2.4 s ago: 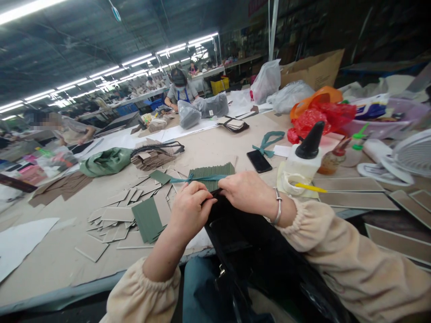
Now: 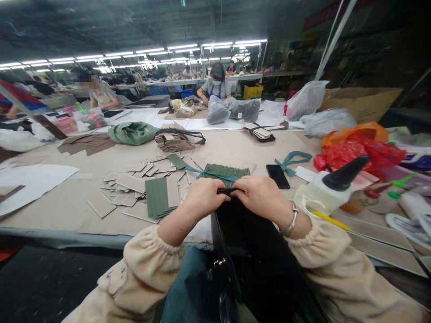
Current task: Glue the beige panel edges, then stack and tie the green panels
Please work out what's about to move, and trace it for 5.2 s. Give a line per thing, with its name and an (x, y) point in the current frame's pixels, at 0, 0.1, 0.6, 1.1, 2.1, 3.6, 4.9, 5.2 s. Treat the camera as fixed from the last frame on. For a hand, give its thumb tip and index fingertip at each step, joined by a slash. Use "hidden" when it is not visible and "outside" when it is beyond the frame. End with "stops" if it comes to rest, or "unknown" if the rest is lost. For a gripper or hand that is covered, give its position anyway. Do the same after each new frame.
black bag: (253, 256) (252, 256) (251, 254) (250, 253) (246, 257) (230, 246) (223, 264) (216, 260)
left hand: (228, 198)/(224, 195) (228, 195)/(224, 194) (227, 191)/(225, 196) (219, 190)/(218, 191) (213, 191)/(204, 198) (215, 194)/(206, 199) (216, 199)/(200, 201) (211, 195)/(200, 199)
right hand: (235, 191)/(238, 194) (235, 191)/(238, 193) (236, 191)/(235, 193) (227, 193)/(233, 195) (225, 192)/(231, 193) (236, 194)/(231, 189) (245, 194)/(234, 192) (245, 197)/(232, 193)

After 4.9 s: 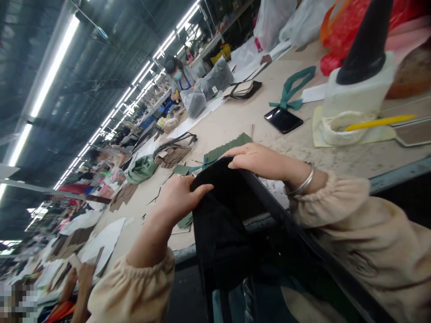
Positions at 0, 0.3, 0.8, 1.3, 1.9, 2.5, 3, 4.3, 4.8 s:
left hand: (207, 185)/(195, 195) (203, 184)/(197, 193) (204, 178)/(205, 182) (217, 173)/(212, 177) (216, 177)/(210, 172) (212, 171)/(205, 186) (201, 163)/(205, 177) (199, 175)/(196, 193) (186, 171)/(192, 195)

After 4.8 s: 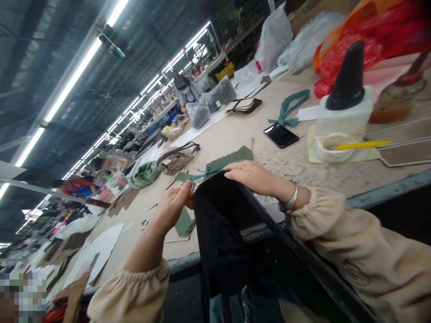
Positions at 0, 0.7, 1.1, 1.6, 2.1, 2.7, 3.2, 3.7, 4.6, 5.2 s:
black bag: (241, 251) (241, 251) (242, 248) (242, 248) (255, 245) (264, 252) (256, 254) (236, 262) (239, 262) (259, 269)
left hand: (194, 181)/(197, 203) (195, 189)/(197, 208) (210, 188)/(211, 183) (205, 192)/(202, 202) (220, 175)/(219, 185) (223, 176)/(226, 176) (206, 166)/(212, 166) (195, 215)/(200, 209) (189, 203)/(188, 217) (189, 200)/(193, 208)
right hand: (227, 174)/(221, 177) (226, 173)/(220, 178) (227, 172)/(222, 181) (227, 172)/(223, 182) (231, 164)/(223, 175) (243, 187)/(251, 190) (243, 184)/(259, 193) (230, 196)/(244, 202) (230, 196)/(245, 200) (255, 215)/(246, 193)

